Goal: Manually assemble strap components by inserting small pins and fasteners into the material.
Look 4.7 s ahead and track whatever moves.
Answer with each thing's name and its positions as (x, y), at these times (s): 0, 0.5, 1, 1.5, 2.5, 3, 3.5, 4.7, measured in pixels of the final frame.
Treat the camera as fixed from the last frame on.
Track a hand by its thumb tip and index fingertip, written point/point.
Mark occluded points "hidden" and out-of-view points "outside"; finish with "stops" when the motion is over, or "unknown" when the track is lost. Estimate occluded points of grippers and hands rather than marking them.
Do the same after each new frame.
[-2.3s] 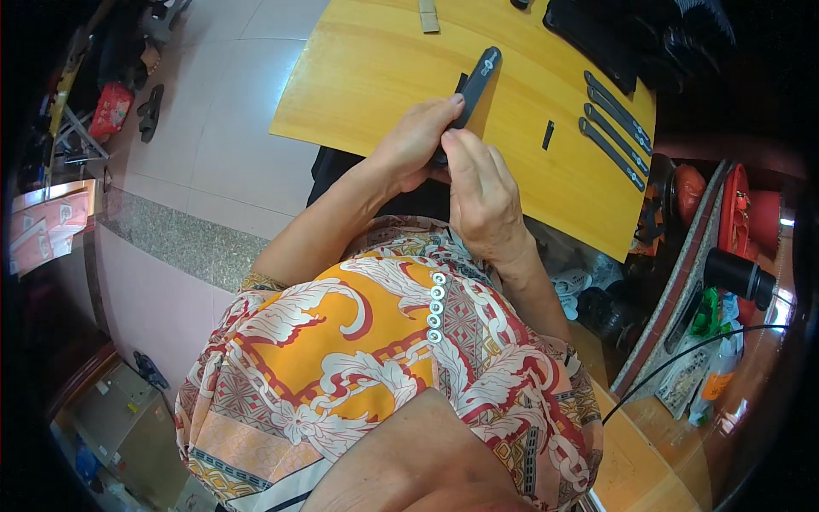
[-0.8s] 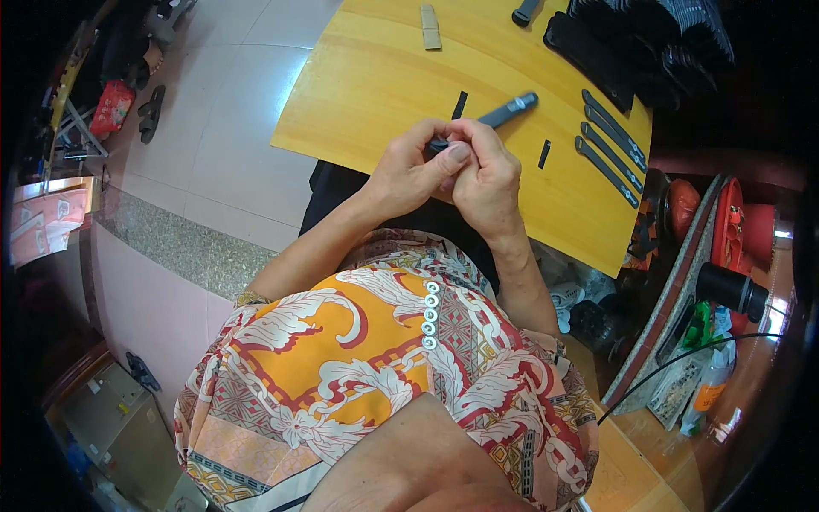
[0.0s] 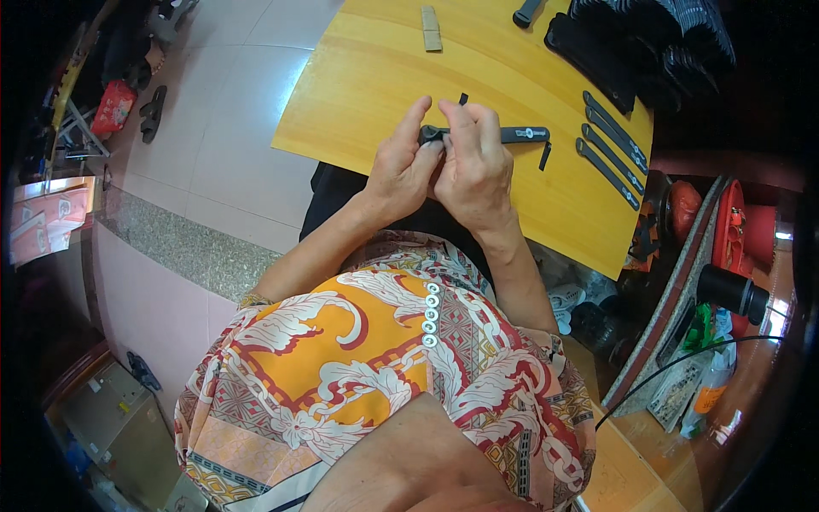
bundle of black straps: (486, 134) (455, 110) (514, 105) (518, 155) (382, 8) (410, 1) stops
black strap with white logo: hidden hidden hidden (629, 158) (554, 187) (549, 201) (513, 173) (513, 124)
left hand: (432, 144)/(427, 100) (421, 131)/(431, 108) (420, 131)/(432, 110) (397, 182)/(414, 158) (337, 59)/(333, 53) (502, 163)/(500, 167) (448, 153)/(454, 142) (445, 88)/(437, 71)
right hand: (446, 142)/(447, 106) (508, 112)/(519, 86) (445, 127)/(443, 110) (691, 152)/(682, 151) (533, 167)/(538, 169) (513, 183)/(518, 172) (541, 211)/(546, 197) (578, 164)/(590, 155)

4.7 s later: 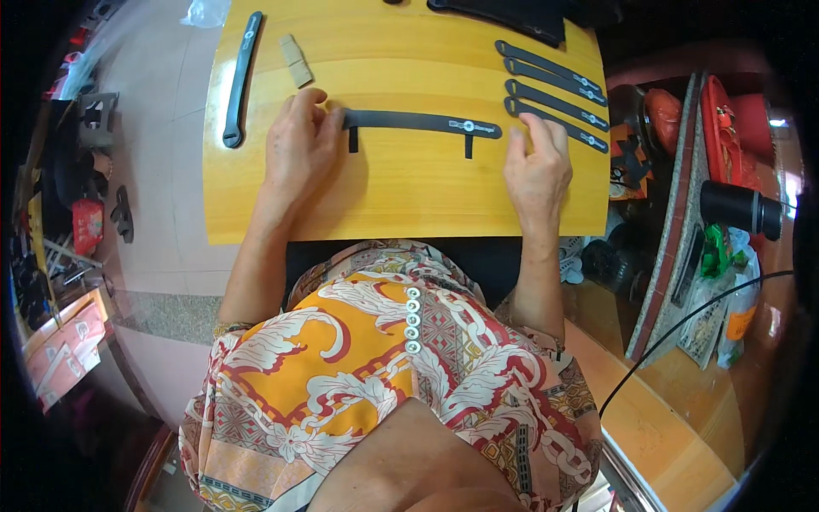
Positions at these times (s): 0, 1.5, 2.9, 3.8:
black strap with white logo: (558, 124) (414, 159) (408, 156) (410, 130)
left hand: (338, 112)/(323, 98) (346, 162)/(345, 157) (318, 152)/(311, 148) (306, 150)/(294, 143)
right hand: (516, 130)/(527, 114) (494, 177)/(491, 167) (496, 159)/(501, 159) (551, 127)/(556, 117)

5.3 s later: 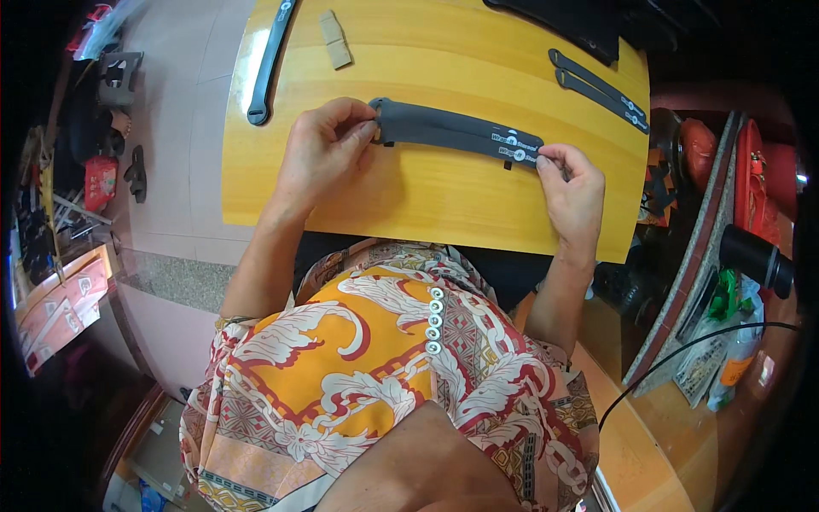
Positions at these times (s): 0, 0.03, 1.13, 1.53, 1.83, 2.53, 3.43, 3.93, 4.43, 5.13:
black strap with white logo: (604, 100) (604, 100) (604, 100) (604, 100) (604, 100) (602, 131) (651, 255) (484, 209) (453, 154) (447, 138)
black strap with white logo: (599, 82) (599, 82) (599, 82) (599, 82) (599, 82) (599, 82) (576, 95) stops
left hand: (372, 125)/(374, 122) (372, 125)/(373, 122) (368, 117)/(364, 117) (367, 117)/(351, 120) (365, 107)/(351, 111) (473, 115)/(475, 89) (522, 93)/(527, 71) (422, 187)/(428, 178) (380, 137)/(381, 132) (368, 127)/(366, 123)
right hand: (539, 160)/(539, 154) (538, 159)/(539, 154) (531, 155)/(537, 156) (532, 151)/(549, 145) (579, 109)/(586, 98) (571, 125)/(572, 116) (648, 259)/(653, 250) (478, 206)/(481, 198) (532, 176)/(533, 171) (534, 155)/(536, 155)

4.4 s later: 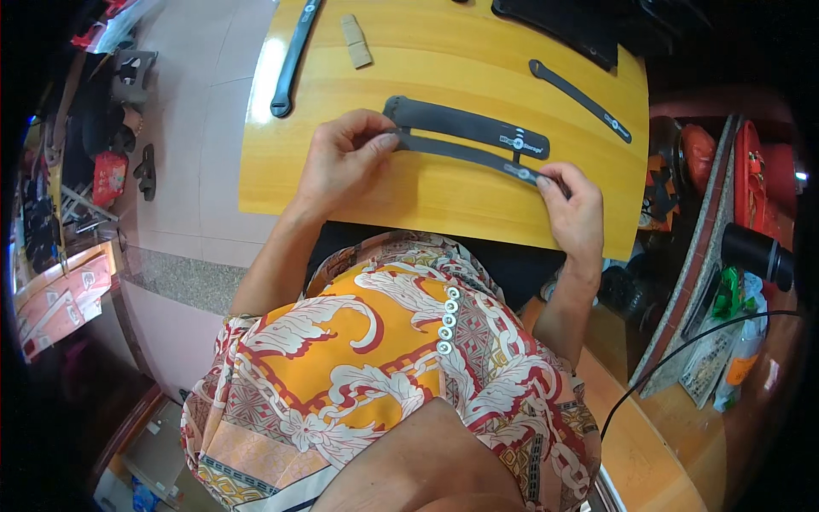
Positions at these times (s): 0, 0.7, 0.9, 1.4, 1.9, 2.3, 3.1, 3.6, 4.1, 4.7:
black strap with white logo: (466, 154) (460, 141) (458, 139) stops
black strap with white logo: (582, 99) (582, 99) (582, 99) (582, 99) (582, 99) (582, 99) (486, 204) (460, 178) (457, 149) (457, 146)
left hand: (394, 138)/(394, 133) (382, 128)/(379, 125) (380, 126)/(376, 124) (377, 125)/(373, 124) (376, 119)/(367, 120) (383, 119)/(365, 120) (424, 185)/(426, 158) (388, 153)/(389, 153) (378, 130)/(378, 129) (376, 127)/(372, 127)
right hand: (540, 179)/(542, 174) (543, 158)/(544, 158) (540, 157)/(542, 159) (539, 157)/(542, 159) (535, 156)/(544, 155) (564, 130)/(574, 121) (504, 213)/(500, 205) (524, 202)/(527, 197) (544, 168)/(545, 167) (540, 164)/(541, 167)

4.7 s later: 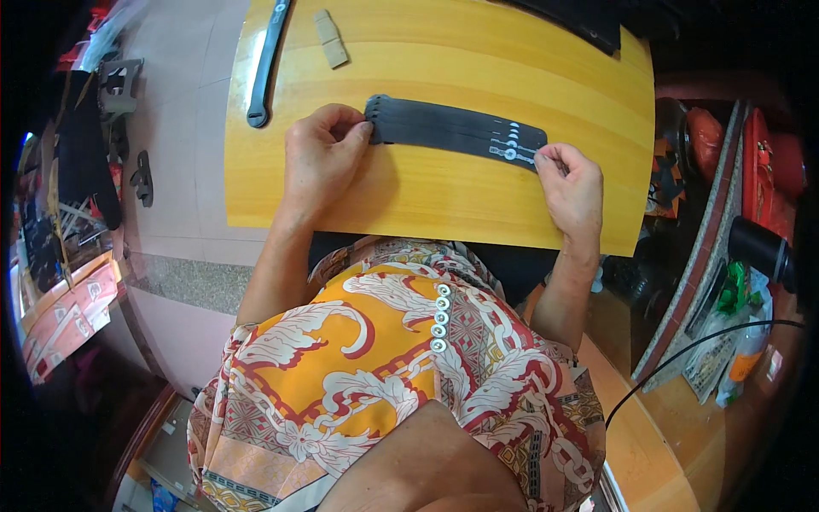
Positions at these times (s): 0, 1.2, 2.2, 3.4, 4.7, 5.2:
bundle of black straps: (267, 59) (267, 59) (267, 59) (334, 1) (327, 16) (335, 14)
black strap with white logo: (452, 141) (442, 142) (437, 140) (438, 174) stops
left hand: (365, 125)/(362, 124) (361, 128)/(357, 125) (366, 83)/(366, 80) (335, 18)/(355, 20) (334, 17)/(366, 4) (341, 19)/(376, 16)
right hand: (540, 156)/(542, 159) (535, 151)/(541, 158) (497, 113)/(501, 118) (404, 46)/(397, 36) (380, 96)/(377, 97) (377, 99)/(374, 108)

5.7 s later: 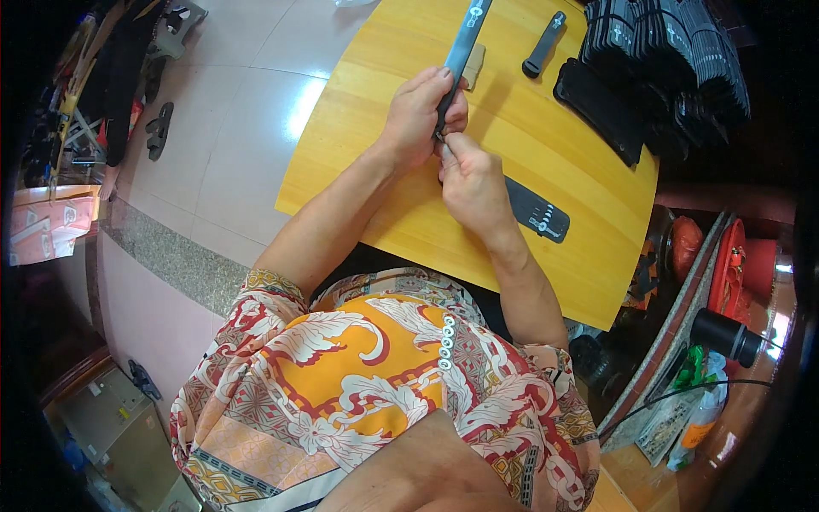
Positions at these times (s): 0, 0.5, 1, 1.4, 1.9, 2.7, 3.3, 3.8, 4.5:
bundle of black straps: (457, 61) (446, 59) (452, 59) (452, 65) (451, 64) (469, 83) (443, 64) (459, 72) (502, 150)
left hand: (447, 71)/(465, 85) (440, 70)/(457, 84) (447, 76)/(452, 92) (448, 77)/(453, 95) (449, 80)/(455, 95) (463, 93)/(462, 110) (457, 76)/(450, 88) (464, 80)/(470, 91) (499, 177)/(504, 153)
right hand: (442, 147)/(441, 155) (442, 143)/(440, 145) (454, 148)/(452, 150) (447, 141)/(446, 151) (448, 144)/(454, 146) (460, 139)/(465, 141) (447, 153)/(453, 155) (472, 162)/(473, 155) (494, 187)/(502, 164)

